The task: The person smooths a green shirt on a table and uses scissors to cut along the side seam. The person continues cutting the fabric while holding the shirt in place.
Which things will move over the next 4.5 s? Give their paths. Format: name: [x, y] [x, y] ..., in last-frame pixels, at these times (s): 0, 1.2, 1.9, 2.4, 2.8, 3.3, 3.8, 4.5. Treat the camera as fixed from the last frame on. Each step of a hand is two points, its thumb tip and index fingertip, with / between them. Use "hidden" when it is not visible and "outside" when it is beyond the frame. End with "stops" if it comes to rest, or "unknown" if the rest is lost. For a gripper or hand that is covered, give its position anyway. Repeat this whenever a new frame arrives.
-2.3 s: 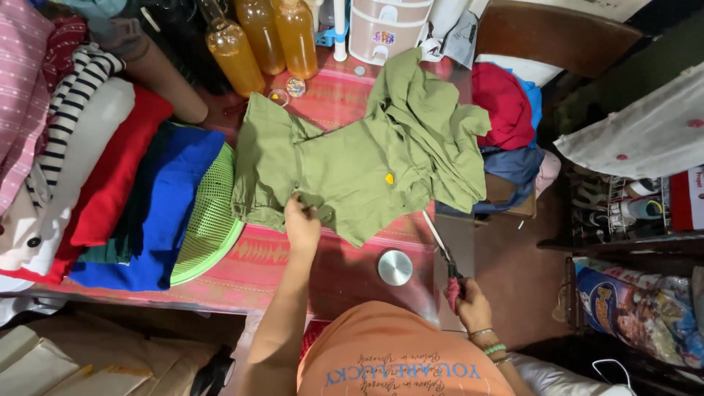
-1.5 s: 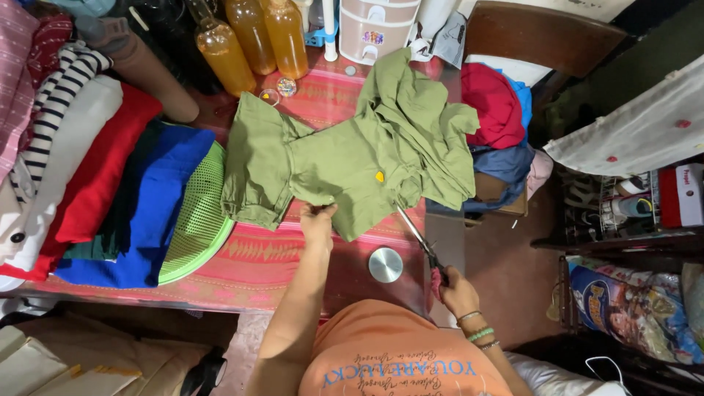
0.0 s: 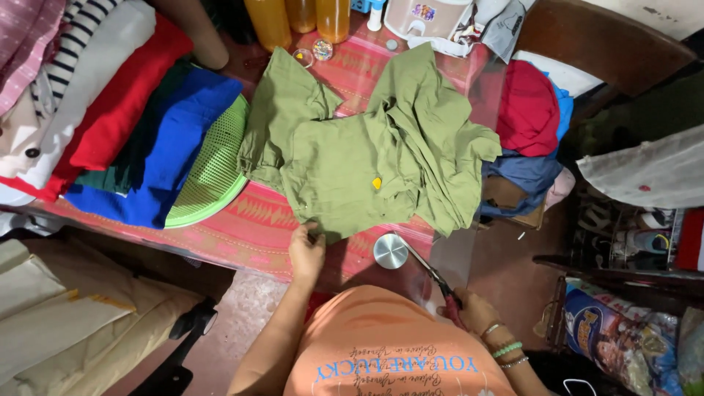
olive green shirt: [385, 154] [401, 150] [401, 150] [390, 151] [393, 143] [393, 131] [400, 139] [395, 139]
scissors with pink and black handles: [442, 286] [433, 280] [441, 268] [426, 162] [423, 119] [420, 79] [469, 102] [393, 338]
left hand: [322, 235]/[315, 224] [327, 217]/[326, 226] [360, 217]/[341, 219] [356, 220]/[372, 189] [405, 228]/[400, 190] [413, 228]/[406, 189] [415, 225]/[407, 190] [390, 255]/[407, 233]
right hand: [441, 307]/[456, 309] [444, 305]/[439, 293] [434, 288]/[441, 292] [425, 183]/[433, 187] [437, 142]/[445, 140] [438, 107]/[439, 94] [472, 138]/[477, 130] [369, 354]/[380, 374]

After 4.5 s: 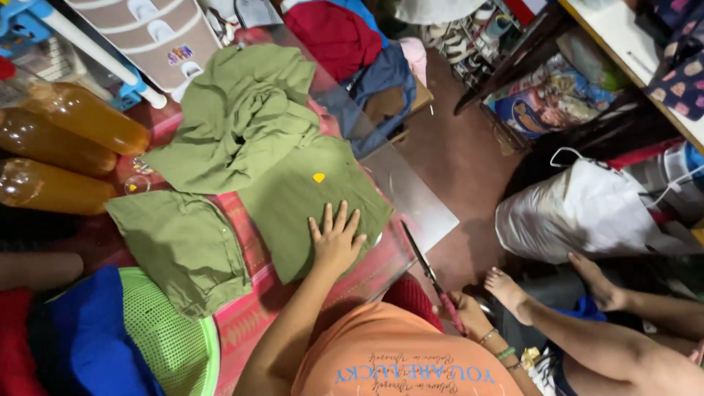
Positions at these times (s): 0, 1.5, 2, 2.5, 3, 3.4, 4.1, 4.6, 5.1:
olive green shirt: [269, 154] [269, 154] [269, 154] [269, 154] [269, 154] [269, 154] [271, 159] [275, 159] [286, 167]
scissors with pink and black handles: [431, 277] [404, 289] [402, 289] [397, 286] [396, 285] [395, 284] [394, 283] [400, 283] [421, 283]
left hand: [363, 234]/[356, 207] [348, 263]/[349, 241] [360, 264]/[356, 248] [359, 258]/[358, 250] [358, 258]/[359, 251] [361, 259]/[359, 252] [352, 254]/[354, 235] [365, 256]/[364, 235] [384, 258]/[384, 235]
right hand: [431, 306]/[451, 310] [403, 308]/[411, 309] [396, 316]/[408, 312] [394, 319]/[404, 313] [392, 309]/[404, 313] [393, 308]/[402, 313] [392, 307]/[400, 313] [399, 308]/[409, 318] [423, 316]/[437, 317]

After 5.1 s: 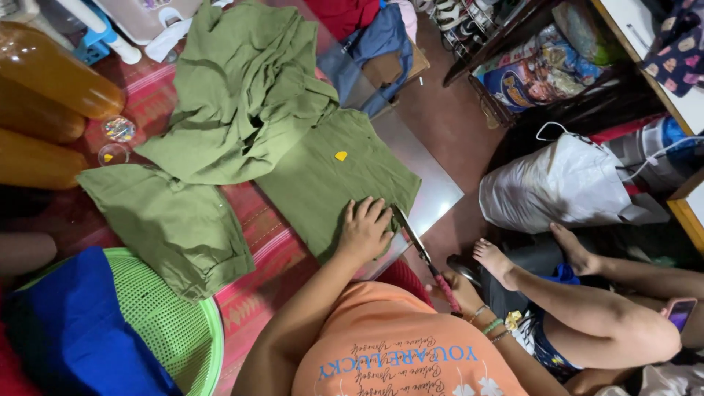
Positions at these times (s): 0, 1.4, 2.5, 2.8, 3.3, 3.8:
scissors with pink and black handles: [425, 257] [413, 251] [405, 237] [404, 235] [400, 229] [397, 229]
left hand: [391, 233]/[391, 210] [391, 235]/[389, 208] [391, 238]/[389, 207] [379, 215]/[378, 188] stops
right hand: [427, 289]/[440, 289] [407, 277]/[417, 285] [398, 266]/[408, 272] [398, 263]/[406, 270] [391, 244]/[395, 249] [386, 245]/[392, 249]

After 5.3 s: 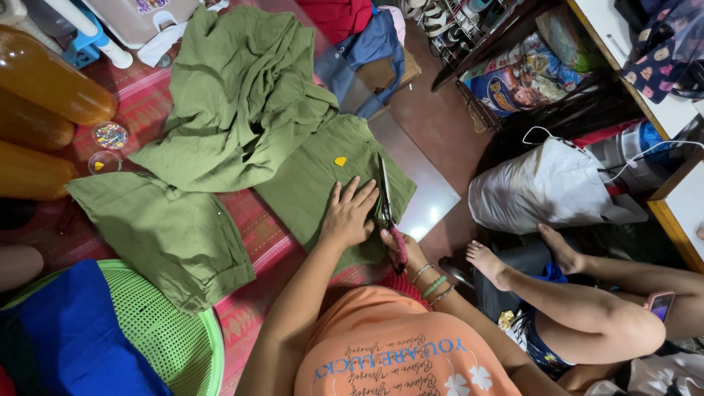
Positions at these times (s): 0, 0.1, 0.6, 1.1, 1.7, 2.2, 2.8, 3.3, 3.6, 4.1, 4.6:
scissors with pink and black handles: [389, 218] [389, 218] [389, 219] [387, 220] [387, 205] [384, 206] [382, 196] [381, 193] [380, 192] [377, 193] [385, 190]
left hand: [370, 223]/[377, 189] [370, 223]/[377, 189] [369, 223]/[377, 190] [368, 221]/[377, 192] [375, 220]/[378, 193] [374, 214]/[377, 193] [369, 207]/[372, 193] [376, 213]/[372, 204] stops
right hand: [380, 231]/[387, 244] [381, 230]/[387, 243] [376, 232]/[385, 243] [371, 236]/[381, 242] [376, 214]/[383, 230] [368, 221]/[378, 231] [369, 206]/[378, 223] [369, 202]/[375, 219] [366, 201]/[371, 218] [362, 206]/[369, 219] [379, 198]/[379, 209]

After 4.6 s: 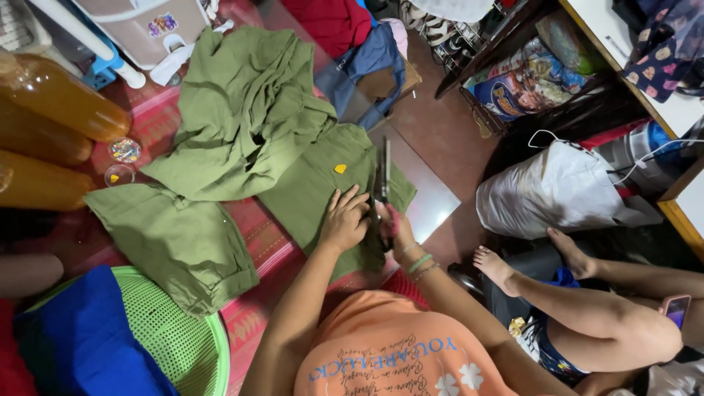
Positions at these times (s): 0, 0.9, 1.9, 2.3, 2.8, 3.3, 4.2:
scissors with pink and black handles: [383, 196] [464, 191] [317, 186] stops
small green fabric scrap: hidden [394, 194] [394, 194] [394, 194] [399, 175] [431, 138] [356, 90]
left hand: [370, 219]/[369, 210] [395, 249]/[386, 221] [393, 252]/[343, 248] [391, 252]/[342, 248] [390, 253]/[344, 248] [397, 213]/[372, 224] [400, 218]/[377, 229]
right hand: [377, 204]/[378, 214] [459, 209]/[466, 215] [347, 179]/[337, 177] [365, 195]/[348, 184] [415, 198]/[405, 201] [423, 122]/[418, 118] [348, 70]/[344, 69]

